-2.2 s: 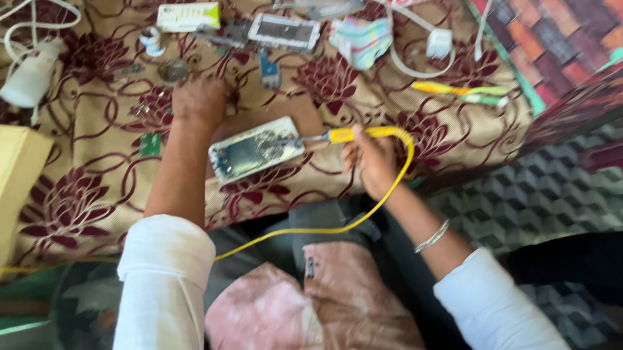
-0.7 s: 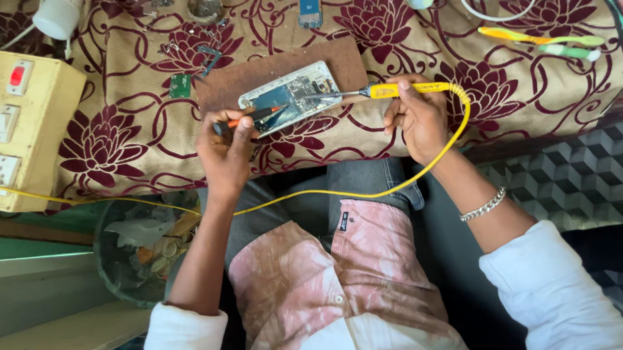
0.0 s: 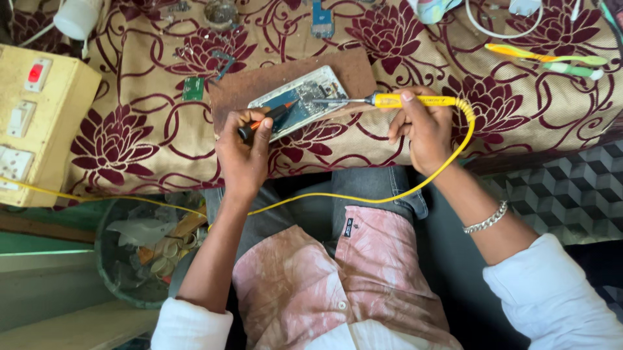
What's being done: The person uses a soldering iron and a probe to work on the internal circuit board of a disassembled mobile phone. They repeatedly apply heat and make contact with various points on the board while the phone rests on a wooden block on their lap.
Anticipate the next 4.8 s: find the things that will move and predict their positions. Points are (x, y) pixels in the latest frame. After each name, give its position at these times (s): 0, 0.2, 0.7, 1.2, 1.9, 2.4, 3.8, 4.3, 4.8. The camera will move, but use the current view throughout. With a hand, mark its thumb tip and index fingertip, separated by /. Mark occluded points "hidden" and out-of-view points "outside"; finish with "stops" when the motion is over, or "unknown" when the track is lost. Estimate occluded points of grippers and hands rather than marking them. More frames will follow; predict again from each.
yellow soldering iron: (388, 100) (383, 103) (388, 100) (384, 96) (383, 98) (395, 89) (390, 89) stops
black and orange screwdriver probe: (269, 117) (270, 105) (273, 106) (280, 108) (283, 105) (282, 104) (258, 128) (258, 125) (258, 122)
opened white phone with blue circuit board: (298, 103) (300, 94) (302, 89) stops
left hand: (270, 120)/(260, 118) (271, 108)/(260, 109) (274, 112)/(267, 104) (276, 113)/(271, 107) (278, 113)/(279, 106) (277, 112)/(278, 107) (249, 130)/(244, 130) (253, 129)/(248, 134) (255, 132)/(248, 124)
right hand: (408, 94)/(398, 97) (399, 101)/(393, 97) (403, 101)/(399, 93) (399, 97)/(393, 91) (397, 99)/(392, 89) (416, 85)/(400, 86) (408, 88)/(396, 83) stops

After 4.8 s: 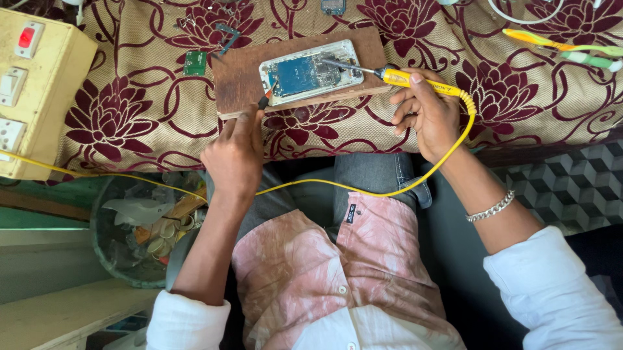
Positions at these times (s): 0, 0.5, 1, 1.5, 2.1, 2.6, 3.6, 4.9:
black and orange screwdriver probe: (262, 104) (266, 102) (269, 102) (270, 99) (276, 84) (280, 85) (260, 78) (268, 52)
left hand: (259, 114)/(251, 106) (264, 114)/(258, 100) (267, 117)/(263, 103) (269, 106)/(262, 117) (271, 104)/(271, 88) (280, 101)/(276, 85) (261, 80)/(256, 67) (264, 42)/(263, 47)
right hand: (417, 76)/(404, 72) (419, 76)/(404, 73) (421, 76)/(406, 72) (422, 76)/(408, 76) (423, 78)/(409, 77) (422, 79)/(408, 77) (426, 79)/(410, 76) (430, 77)/(411, 73)

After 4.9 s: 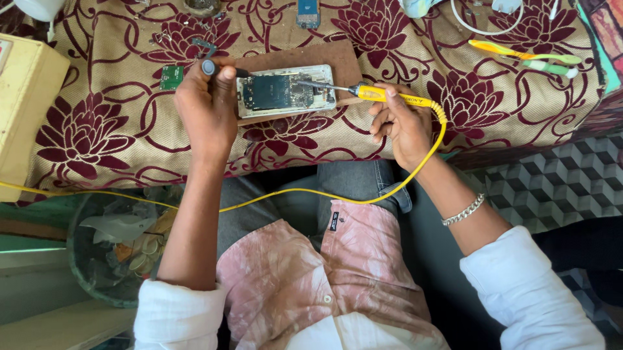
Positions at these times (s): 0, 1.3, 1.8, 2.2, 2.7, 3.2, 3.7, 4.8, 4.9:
yellow soldering iron: (372, 93) (385, 71) (371, 43) (382, 20) (372, 16) (362, 14) (358, 19) (395, 40) (395, 38)
black and orange screwdriver probe: (237, 72) (213, 110) (206, 115) (209, 113) (208, 111) (208, 109) (212, 108) stops
left hand: (232, 63)/(232, 67) (200, 105)/(207, 104) (193, 110)/(203, 111) (196, 107)/(206, 108) (195, 105)/(205, 105) (197, 103)/(206, 105) stops
right hand: (394, 90)/(378, 87) (412, 52)/(389, 64) (392, 15)/(387, 29) outside/(385, 13) outside/(382, 4) outside/(370, 1) outside/(366, 5) (418, 11)/(402, 33) (418, 8)/(401, 31)

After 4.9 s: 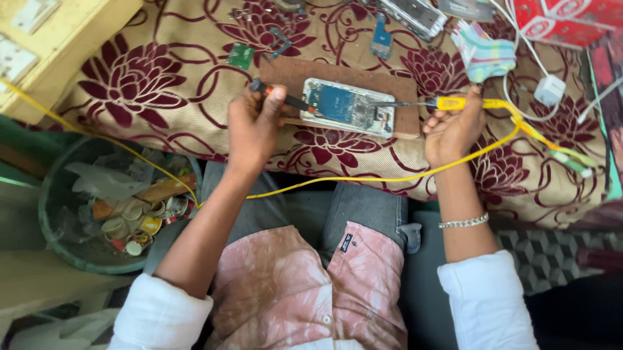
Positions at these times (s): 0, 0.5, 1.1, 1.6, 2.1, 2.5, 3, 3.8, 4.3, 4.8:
black and orange screwdriver probe: (289, 99) (286, 101) (289, 98) (290, 93) (286, 82) (287, 89) (285, 91) stops
left hand: (282, 89)/(282, 96) (280, 92)/(279, 97) (281, 88)/(279, 92) (280, 85)/(282, 91) (280, 82)/(277, 76) (279, 90)/(278, 86) (279, 94)/(278, 90) stops

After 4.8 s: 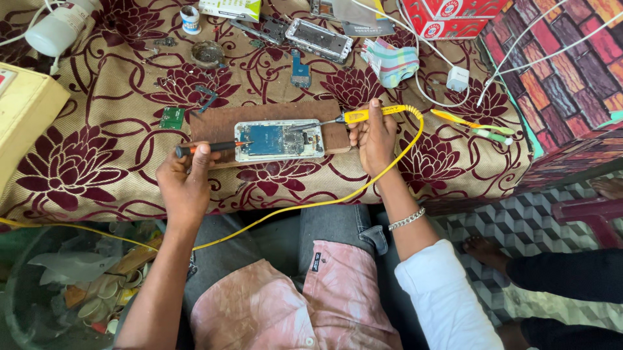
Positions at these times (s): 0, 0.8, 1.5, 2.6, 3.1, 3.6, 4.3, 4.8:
yellow soldering iron: (356, 116) (353, 116) (355, 116) (366, 118) (365, 118) (366, 118) (357, 120) (356, 135)
black and orange screwdriver probe: (215, 147) (214, 146) (215, 146) (215, 144) (215, 144) (216, 144) (228, 146) (235, 154)
left hand: (205, 146)/(207, 147) (206, 147)/(207, 146) (207, 146)/(208, 147) (207, 146)/(207, 146) (209, 147)/(206, 146) (210, 147)/(207, 146) (224, 160)/(215, 148) (235, 172)/(228, 154)
right hand: (378, 101)/(361, 114) (374, 101)/(356, 115) (376, 101)/(359, 115) (396, 102)/(372, 113) (394, 102)/(371, 113) (394, 102)/(371, 114) (381, 106)/(362, 116) (369, 136)/(366, 116)

